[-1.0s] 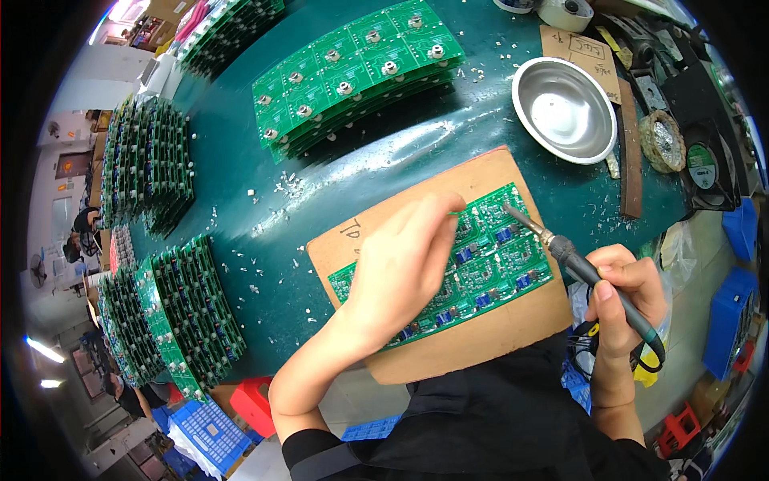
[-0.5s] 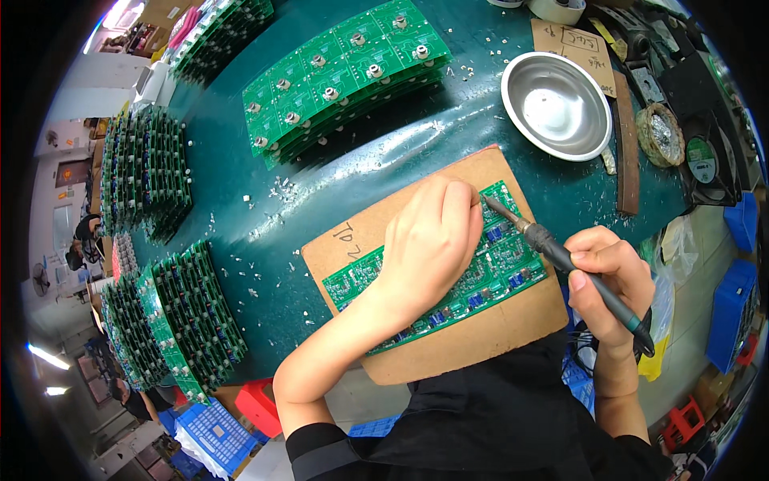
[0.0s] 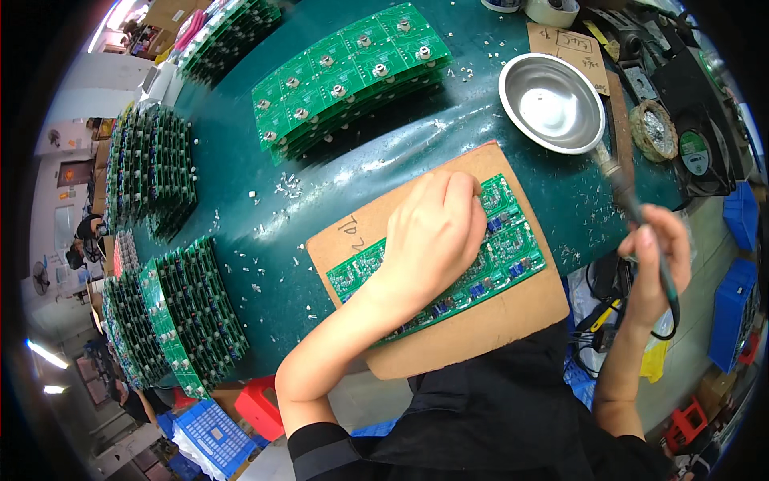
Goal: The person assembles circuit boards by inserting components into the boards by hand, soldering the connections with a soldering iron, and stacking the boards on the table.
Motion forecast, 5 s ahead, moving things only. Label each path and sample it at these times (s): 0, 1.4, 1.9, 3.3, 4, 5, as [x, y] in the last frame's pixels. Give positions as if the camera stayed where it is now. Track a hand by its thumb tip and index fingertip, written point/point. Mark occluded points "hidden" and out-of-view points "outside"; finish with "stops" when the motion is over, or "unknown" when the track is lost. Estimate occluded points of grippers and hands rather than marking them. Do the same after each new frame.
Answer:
soldering iron: [626, 196] [418, 357] [470, 346] [492, 325] [518, 316] [531, 299]
left hand: [474, 199]/[470, 193] [362, 308]/[358, 308] [361, 309]/[357, 307] [415, 283]/[413, 280] [416, 278]/[416, 278] [451, 259]/[457, 259]
right hand: [642, 230]/[645, 210] [430, 371]/[428, 369] [482, 363]/[491, 354] [506, 343]/[516, 332] [527, 337]/[536, 327] [547, 317]/[554, 307]

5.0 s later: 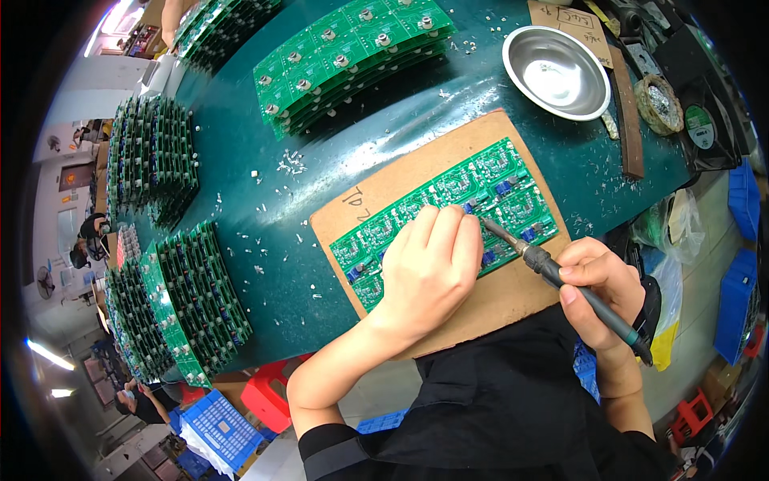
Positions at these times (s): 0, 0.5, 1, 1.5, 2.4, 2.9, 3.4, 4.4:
soldering iron: [548, 268] [586, 254] [587, 249] [674, 180] [615, 181] [580, 195] [576, 203] [546, 161]
green circuit board panel: [451, 216] [451, 216] [451, 216] [451, 216] [445, 238] [426, 237] [422, 241] hidden
left hand: [463, 228]/[470, 227] [496, 216]/[498, 208] [501, 208]/[507, 206] [489, 215]/[499, 208] [335, 235]/[332, 222] [344, 226]/[334, 217] [349, 228]/[337, 220] [321, 251]/[284, 230]
right hand: [566, 288]/[573, 276] [602, 274]/[608, 263] [604, 269]/[611, 257] [672, 171]/[672, 152] [540, 263]/[557, 243] [497, 282]/[503, 279] [494, 288]/[501, 289] [480, 274]/[492, 253]

